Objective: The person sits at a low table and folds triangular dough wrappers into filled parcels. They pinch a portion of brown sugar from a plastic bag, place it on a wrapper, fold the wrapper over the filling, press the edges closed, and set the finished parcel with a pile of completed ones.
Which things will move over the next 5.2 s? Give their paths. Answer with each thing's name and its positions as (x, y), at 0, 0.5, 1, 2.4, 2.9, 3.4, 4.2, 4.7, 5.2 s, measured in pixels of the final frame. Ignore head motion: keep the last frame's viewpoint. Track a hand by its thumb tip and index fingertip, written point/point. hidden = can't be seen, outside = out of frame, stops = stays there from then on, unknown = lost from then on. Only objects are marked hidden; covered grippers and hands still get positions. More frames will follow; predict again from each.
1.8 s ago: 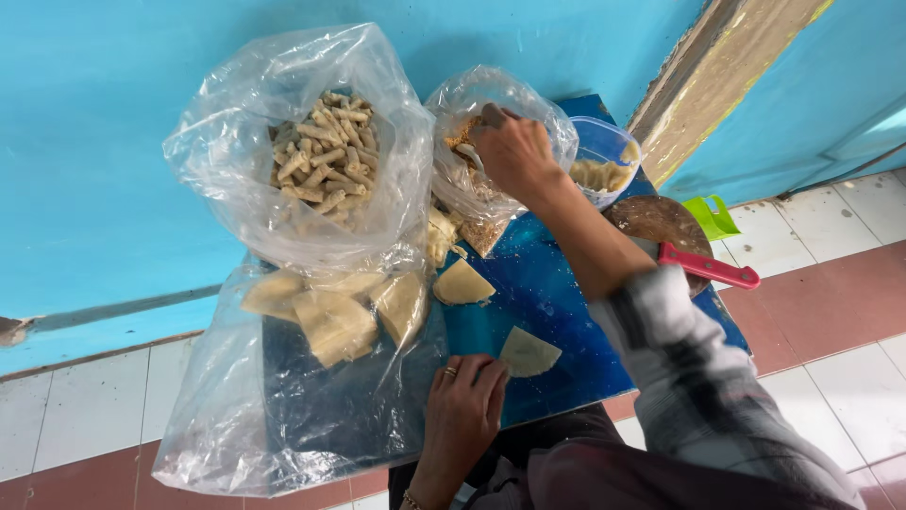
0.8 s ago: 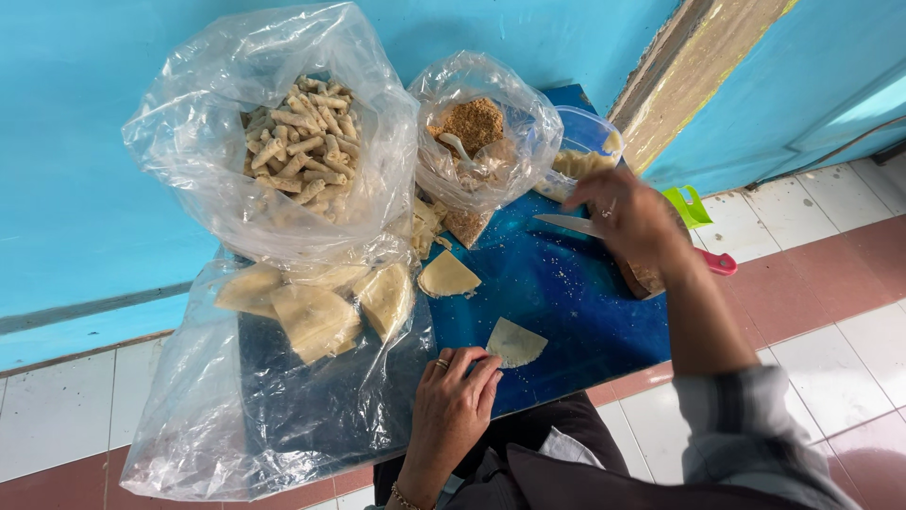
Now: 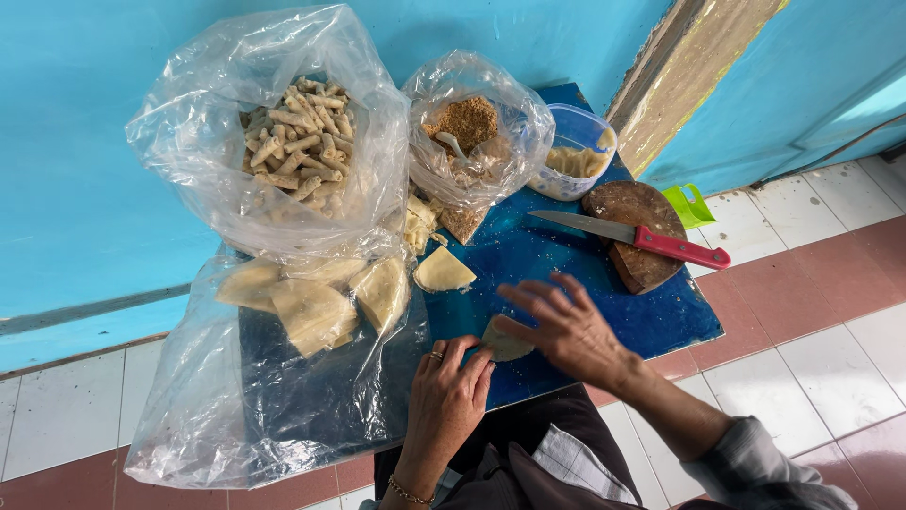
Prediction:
small white plastic spoon: (452, 144) (452, 144) (431, 131) (493, 176) (524, 319) (513, 321) (519, 316) (475, 126) (466, 136)
left hand: (491, 368)/(488, 351) (484, 381)/(481, 363) (481, 347)/(478, 332) (483, 348)/(483, 336) (499, 340)/(491, 308) (497, 341)/(494, 311) (499, 340)/(502, 325) (489, 346)/(485, 326) (484, 341)/(478, 339)
right hand: (534, 331)/(496, 316) (497, 177)/(485, 166) (453, 127)/(450, 124) (511, 182)/(503, 178) (543, 322)/(535, 310) (549, 338)/(525, 315) (555, 325)/(537, 306) (494, 132)/(486, 114) (532, 329)/(537, 316)

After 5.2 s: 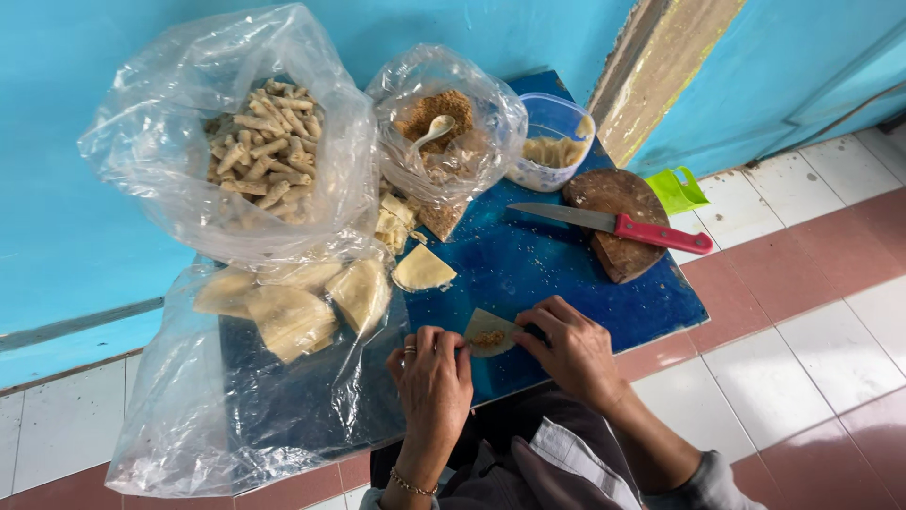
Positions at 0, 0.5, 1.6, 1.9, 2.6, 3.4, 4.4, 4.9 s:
triangular dough wrapper: (490, 334) (489, 338) (491, 331) (485, 329) (484, 327) (478, 324) (474, 286) (470, 275)
left hand: (467, 350)/(460, 347) (471, 351)/(462, 354) (485, 351)/(485, 344) (486, 348)/(481, 344) (481, 341)/(477, 332) (481, 333)/(476, 325) (438, 305)/(446, 293) (428, 312)/(438, 301)
right hand: (516, 335)/(521, 321) (511, 340)/(513, 326) (501, 355)/(493, 341) (491, 339)/(495, 331) (493, 337)/(489, 327) (493, 328)/(488, 318) (469, 332)/(473, 268) (465, 283)/(463, 256)

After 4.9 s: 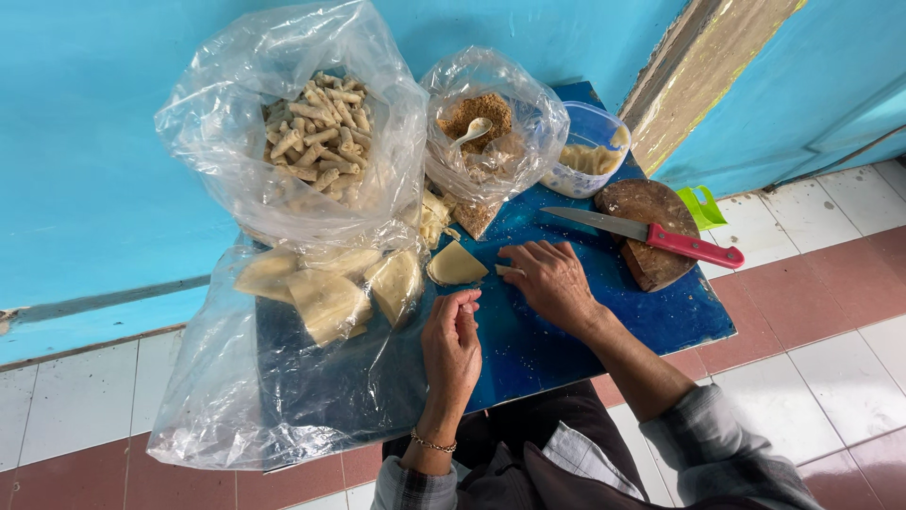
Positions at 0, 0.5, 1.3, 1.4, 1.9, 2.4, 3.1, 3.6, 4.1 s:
triangular dough wrapper: (507, 271) (342, 78) hidden hidden hidden hidden hidden hidden hidden
triangular dough wrapper with ragged edge: hidden hidden (453, 266) (452, 264) (510, 237) (521, 328) stops
left hand: (468, 303)/(477, 293) (457, 303)/(467, 291) (457, 307)/(456, 287) (473, 313)/(469, 282) (474, 313)/(468, 280) (503, 355)/(506, 335) (505, 360)/(508, 342) stops
right hand: (501, 278)/(501, 252) (372, 109)/(354, 84) (466, 267)/(461, 262) (462, 267)/(462, 261) (530, 260)/(526, 251) (560, 322)/(547, 306) (568, 203)/(583, 172) (588, 191)/(587, 166) (601, 195)/(588, 175)

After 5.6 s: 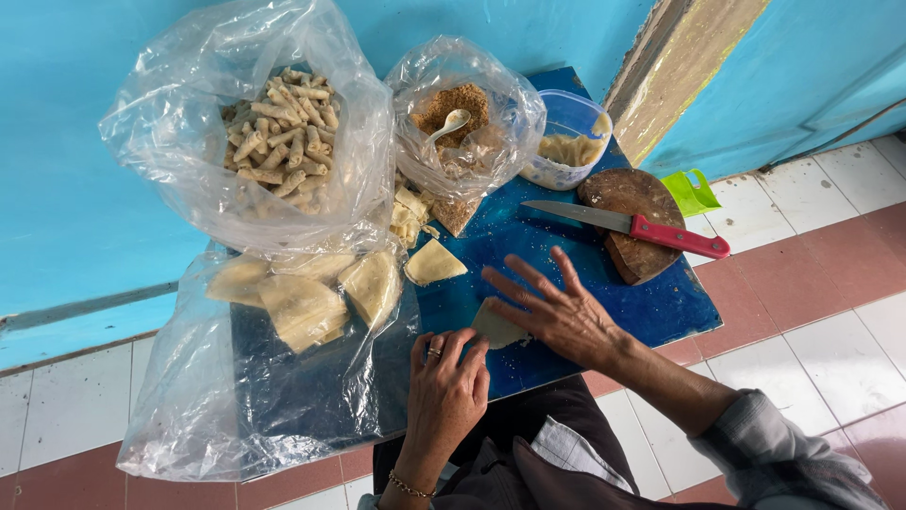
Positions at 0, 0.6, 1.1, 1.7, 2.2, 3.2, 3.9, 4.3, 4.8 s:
small white plastic spoon: (452, 123) (452, 123) (446, 123) (440, 124) (459, 134) (517, 330) (518, 313) (478, 112) (520, 291)
left hand: (480, 361)/(482, 343) (479, 361)/(481, 343) (479, 363)/(483, 346) (479, 366)/(481, 351) (478, 369)/(483, 353) (491, 341)/(483, 299) (500, 347)/(492, 324) (489, 350)/(485, 333) (488, 347)/(475, 329)
right hand: (529, 322)/(486, 301) (559, 311)/(529, 311) (447, 130)/(426, 124) (455, 110)/(454, 110) (485, 127)/(480, 129) (553, 339)/(546, 331) (564, 325)/(557, 318) (505, 125)/(488, 114) (557, 296)/(547, 279)

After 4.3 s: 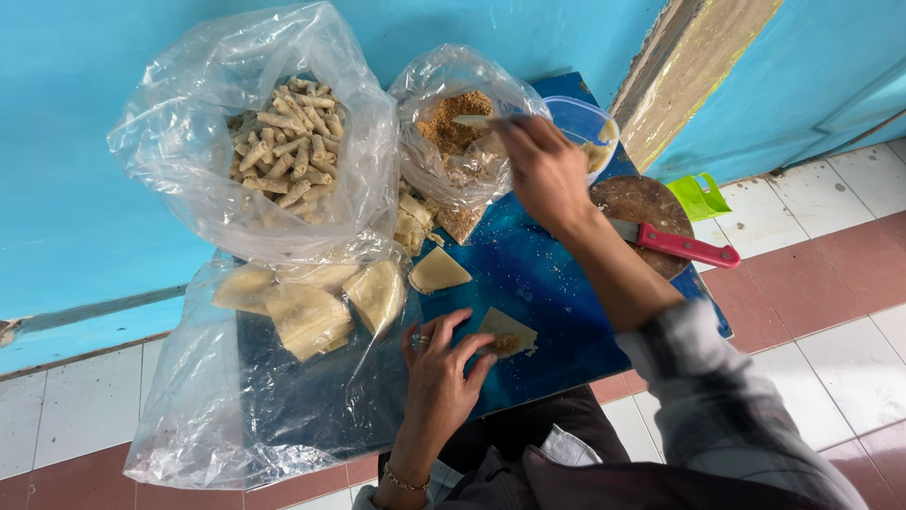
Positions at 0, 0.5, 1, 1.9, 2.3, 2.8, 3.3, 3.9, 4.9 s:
small white plastic spoon: (483, 122) (526, 301) (524, 340) (468, 148) (496, 199) (474, 133) (465, 136) stops
left hand: (494, 359)/(489, 342) (493, 355)/(479, 337) (493, 351)/(487, 342) (498, 344)/(486, 342) (465, 358)/(459, 347) (476, 358)/(467, 349) (476, 349)/(472, 345) (498, 362)/(495, 345) (485, 331)/(479, 327)
right hand: (510, 134)/(493, 124) (561, 306)/(552, 289) (563, 347)/(552, 333) (486, 157)/(473, 145) (523, 207)/(505, 187) (492, 167)/(475, 145) (531, 346)/(537, 336) (517, 363)/(514, 337) (509, 341)/(499, 331)

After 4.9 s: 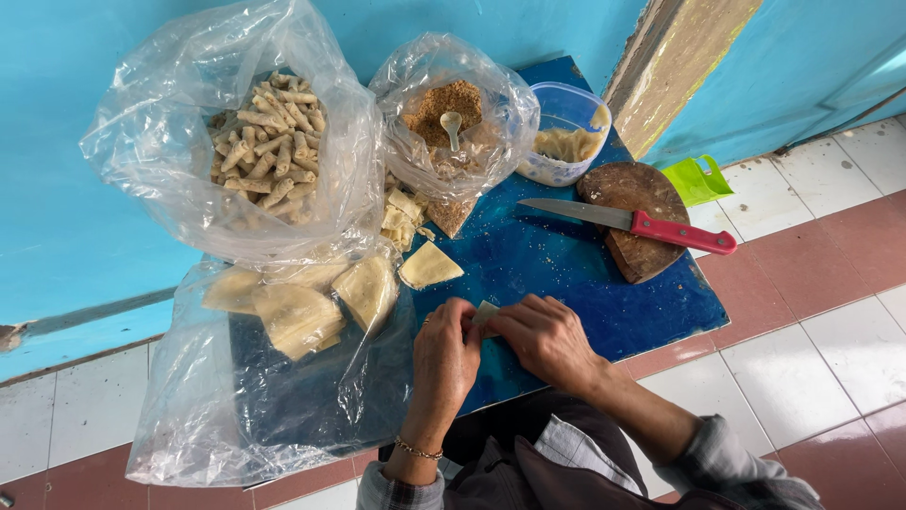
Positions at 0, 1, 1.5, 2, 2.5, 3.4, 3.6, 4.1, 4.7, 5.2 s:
triangular dough wrapper with ragged edge: (484, 317) (486, 315) (483, 314) (482, 313) (483, 307) (467, 292) (473, 296) (456, 298) stops
left hand: (477, 322)/(471, 319) (481, 315)/(471, 317) (479, 323)/(477, 317) (483, 325)/(480, 313) (481, 320)/(477, 306) (474, 302)/(466, 292) (476, 305)/(474, 290) (452, 299)/(462, 283) stops
right hand: (499, 331)/(490, 322) (499, 332)/(495, 322) (494, 321)/(490, 306) (492, 321)/(489, 309) (498, 314)/(491, 306) (482, 299)/(478, 283) (477, 305)/(474, 277) (566, 183)/(569, 152) (567, 178)/(558, 164) (488, 319)/(460, 293)

